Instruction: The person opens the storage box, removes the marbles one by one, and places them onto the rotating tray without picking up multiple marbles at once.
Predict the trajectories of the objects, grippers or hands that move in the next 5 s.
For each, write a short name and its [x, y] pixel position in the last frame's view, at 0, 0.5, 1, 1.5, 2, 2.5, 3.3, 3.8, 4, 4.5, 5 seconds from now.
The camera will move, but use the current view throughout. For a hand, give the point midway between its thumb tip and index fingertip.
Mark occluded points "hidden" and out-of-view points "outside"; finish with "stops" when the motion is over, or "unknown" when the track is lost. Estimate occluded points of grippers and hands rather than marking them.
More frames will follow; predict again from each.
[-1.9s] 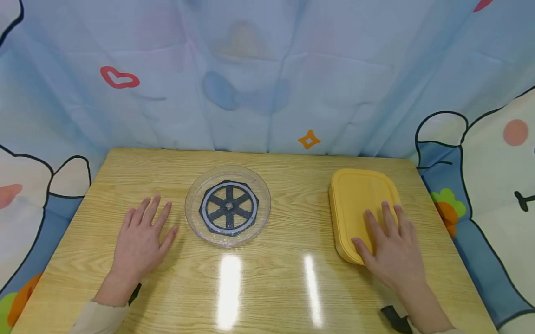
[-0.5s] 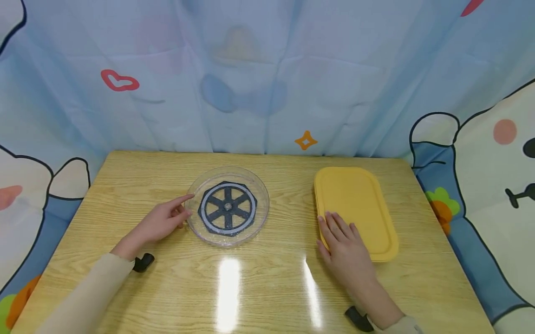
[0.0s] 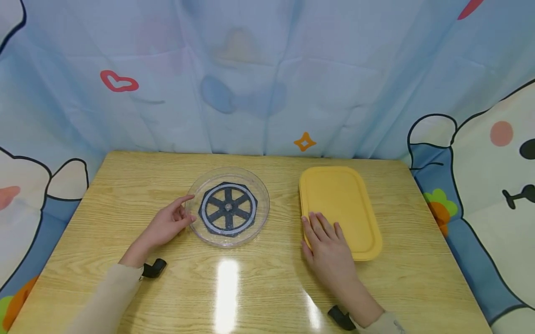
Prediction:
yellow storage box: [339, 216] [328, 216] [326, 217] stops
yellow box lid: [340, 212] [330, 211] [327, 212] [325, 212] [326, 209] [340, 185] [376, 202] [386, 209] [386, 211] [384, 216] [382, 220]
right hand: [316, 229] [306, 228] [305, 229] [303, 228] [308, 222] [349, 204] [418, 201] [437, 209] [441, 211] [434, 223] [428, 216]

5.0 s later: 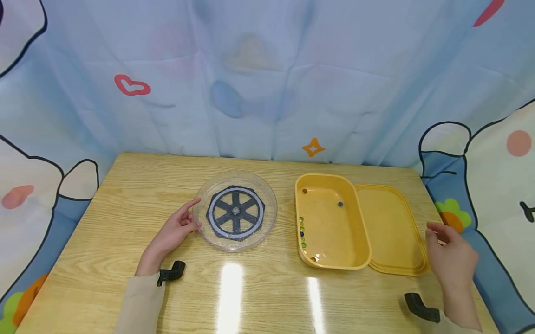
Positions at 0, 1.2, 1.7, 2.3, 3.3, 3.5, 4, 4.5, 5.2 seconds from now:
red-brown marble: [304, 191] [304, 191] [308, 191] [307, 194] [307, 189] [295, 193] [260, 205] [250, 212] [219, 219]
right hand: [440, 225] [336, 181] [323, 190] [320, 192] [319, 186] [307, 189] [274, 202] [263, 209] [277, 198]

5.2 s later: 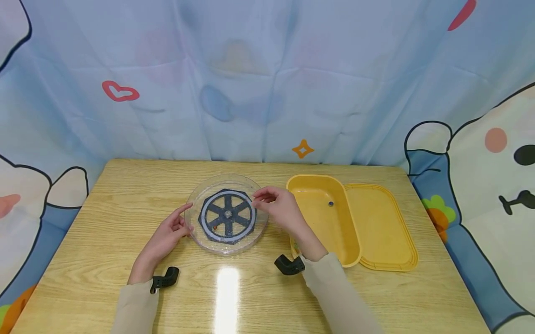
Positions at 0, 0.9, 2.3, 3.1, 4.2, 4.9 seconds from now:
clear green marble: [293, 220] [293, 220] [293, 220] [296, 208] [255, 214] [240, 225]
right hand: [269, 200] [311, 184] [308, 219] [311, 208] [270, 211] [257, 220]

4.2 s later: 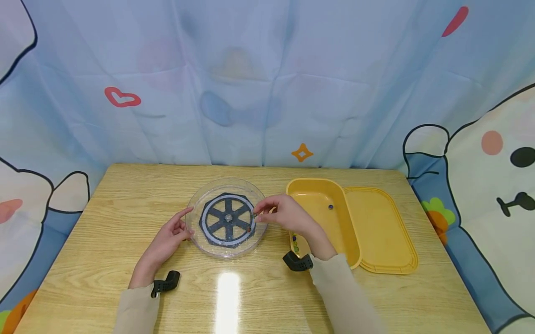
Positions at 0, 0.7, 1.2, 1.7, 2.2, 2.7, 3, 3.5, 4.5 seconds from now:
clear green marble: [255, 216] [240, 228] [231, 245] stops
yellow-green marble: [294, 228] [294, 228] [294, 228] [294, 228] [294, 228] [294, 228] [294, 229] [295, 227] [289, 208]
right hand: [270, 214] [257, 223] [266, 214] [294, 201] [310, 211] [310, 227] [309, 228] [309, 227] [301, 206]

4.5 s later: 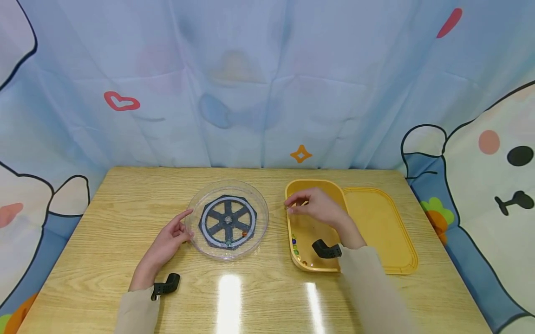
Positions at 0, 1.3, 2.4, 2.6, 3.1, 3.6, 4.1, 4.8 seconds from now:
yellow-green marble: [288, 209] [242, 219] [204, 241] stops
yellow-green marble: [293, 236] [293, 236] [293, 236] [293, 236] [294, 235] [295, 235] [296, 225] [258, 211]
right hand: [300, 207] [257, 219] [304, 206] [308, 212] [308, 233] [309, 234] [310, 223] [273, 211]

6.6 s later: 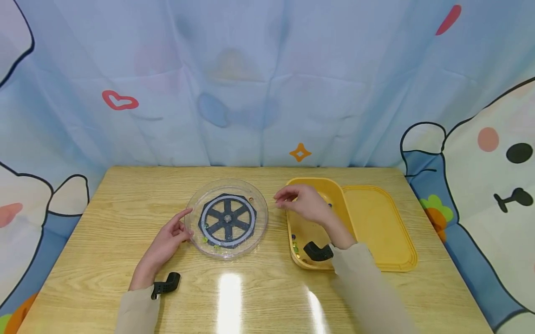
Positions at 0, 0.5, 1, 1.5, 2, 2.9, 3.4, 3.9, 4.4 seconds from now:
dark blue marble: [293, 237] [293, 237] [294, 236] [296, 230] [298, 223] [258, 220] [235, 224] [222, 247] [222, 247]
right hand: [290, 201] [308, 220] [308, 233] [308, 233] [312, 222] [273, 220] [251, 224] [253, 223] [274, 210]

